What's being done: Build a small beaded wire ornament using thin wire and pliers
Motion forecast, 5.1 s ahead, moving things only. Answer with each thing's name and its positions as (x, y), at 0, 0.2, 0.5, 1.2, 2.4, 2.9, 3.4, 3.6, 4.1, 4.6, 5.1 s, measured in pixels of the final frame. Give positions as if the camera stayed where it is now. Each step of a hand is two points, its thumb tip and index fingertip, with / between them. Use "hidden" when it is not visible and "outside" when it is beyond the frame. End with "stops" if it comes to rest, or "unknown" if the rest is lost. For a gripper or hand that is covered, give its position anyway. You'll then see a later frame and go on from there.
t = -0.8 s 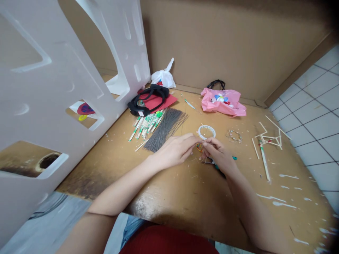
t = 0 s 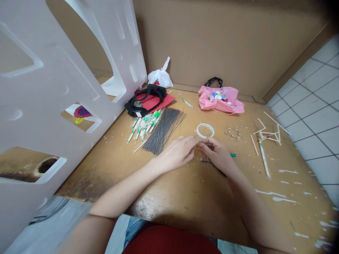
beaded wire ornament: (202, 152) (202, 153) (203, 153) (203, 153) (201, 157) (201, 156) (199, 152) (199, 154) (196, 152) (196, 149) (198, 145)
left hand: (192, 149)/(205, 142) (192, 149)/(206, 141) (193, 150)/(207, 142) (193, 148)/(205, 142) (194, 151)/(203, 148) (191, 151)/(204, 145) (195, 147)/(195, 147) (195, 149)/(195, 150) (194, 143)/(191, 145) (193, 146)/(195, 142) (193, 144)/(194, 135)
right hand: (199, 144)/(200, 147) (199, 144)/(199, 147) (200, 143)/(200, 150) (202, 141)/(202, 150) (202, 145)/(203, 152) (201, 144)/(202, 149) (203, 142)/(200, 145) (201, 143)/(200, 147) (201, 142)/(199, 146) (200, 141)/(201, 143) (208, 135)/(209, 136)

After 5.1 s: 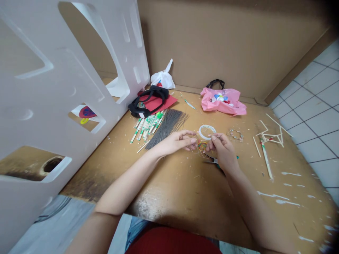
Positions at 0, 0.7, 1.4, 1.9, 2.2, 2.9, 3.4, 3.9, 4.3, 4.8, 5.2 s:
beaded wire ornament: (202, 146) (201, 144) (197, 137) (203, 137) (203, 137) (202, 136) (202, 137) (205, 137) (205, 137) (199, 142) (197, 140)
left hand: (196, 145)/(197, 136) (199, 141)/(196, 142) (197, 136)/(193, 135) (198, 142)/(197, 131) (194, 137)/(192, 127) (194, 139)/(193, 128) (190, 136)/(193, 126) (192, 143)/(196, 130) (193, 142)/(197, 129) (196, 144)/(196, 142) (194, 142)/(195, 141)
right hand: (212, 136)/(212, 137) (211, 138)/(211, 136) (201, 143)/(199, 142) (211, 137)/(205, 136) (218, 134)/(209, 132) (214, 136)/(211, 130) (214, 135)/(207, 135) (215, 134)/(206, 134) (216, 135)/(208, 134) (207, 139)/(199, 137) (204, 143)/(198, 138)

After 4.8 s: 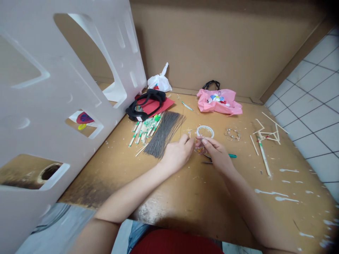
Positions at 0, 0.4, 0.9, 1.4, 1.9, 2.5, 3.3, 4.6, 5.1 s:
left hand: (193, 145)/(193, 142) (191, 143)/(192, 142) (186, 136)/(187, 138) (185, 136)/(183, 140) (190, 139)/(186, 144) (196, 144)/(197, 146) (191, 140)/(195, 135) (195, 143)/(200, 133) (199, 148)/(204, 140)
right hand: (203, 140)/(196, 137) (201, 143)/(195, 139) (201, 142)/(198, 136) (198, 146)/(195, 138) (198, 152)/(194, 142) (201, 152)/(195, 146) (204, 150)/(206, 149) (204, 151)/(203, 147) (208, 146)/(208, 143)

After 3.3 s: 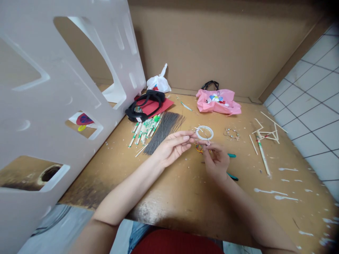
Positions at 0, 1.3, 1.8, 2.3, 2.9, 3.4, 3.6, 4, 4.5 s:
beaded wire ornament: (200, 140) (200, 142) (202, 141) (208, 139) (191, 145) (191, 150) (189, 154) (187, 155) (185, 163)
left hand: (190, 140)/(195, 135) (194, 143)/(199, 133) (198, 148)/(203, 140) unknown
right hand: (204, 149)/(205, 149) (203, 150)/(203, 147) (207, 146)/(207, 143) (216, 135)/(218, 134) (205, 140)/(199, 139) (199, 146)/(193, 143) (195, 149)/(191, 146) (193, 147)/(189, 147) (199, 159)/(197, 155)

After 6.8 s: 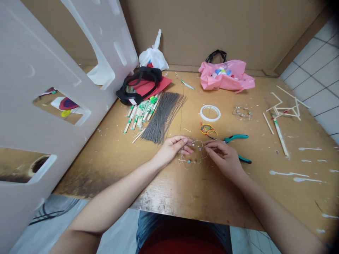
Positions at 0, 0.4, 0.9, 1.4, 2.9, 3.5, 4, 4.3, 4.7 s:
beaded wire ornament: (192, 154) (193, 152) (195, 148) (197, 148) (196, 148) (195, 147) (195, 163) (197, 167) (193, 158)
left hand: (190, 140)/(192, 142) (189, 138)/(191, 140) (187, 136)/(188, 138) (189, 140)/(189, 139) (189, 140)/(189, 139) (187, 139)/(188, 139) (197, 151)/(197, 146) (199, 152)/(198, 152) (192, 142)/(190, 141)
right hand: (207, 148)/(205, 149) (207, 147)/(206, 149) (211, 143)/(211, 144) (211, 142)/(213, 143) (212, 142)/(214, 143) (211, 142)/(213, 143) (204, 153)/(203, 152) (202, 153)/(202, 151) (201, 154)/(199, 152)

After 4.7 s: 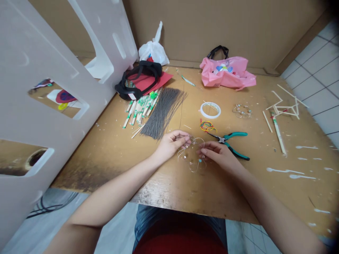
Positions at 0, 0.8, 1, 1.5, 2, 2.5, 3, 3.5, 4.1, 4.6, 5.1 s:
beaded wire ornament: (193, 154) (198, 149) (198, 150) (198, 150) (197, 151) (194, 150) (192, 151) (194, 152) (189, 145) (183, 140) (182, 144)
left hand: (192, 138)/(190, 137) (192, 138)/(190, 137) (190, 137)/(190, 137) (190, 136)/(190, 136) (195, 146)/(192, 145) (194, 143)/(190, 144) (193, 140)/(189, 141) (194, 140)/(190, 143) (188, 132)/(185, 137) (182, 127)/(179, 131) (182, 127)/(181, 134)
right hand: (201, 150)/(199, 149) (205, 144)/(203, 145) (206, 143)/(204, 145) (206, 143)/(203, 146) (203, 146)/(201, 149) (205, 145)/(200, 147) (199, 154)/(198, 153) (203, 148)/(201, 145) (208, 143)/(204, 141) (204, 145)/(205, 146) (208, 144)/(206, 146)

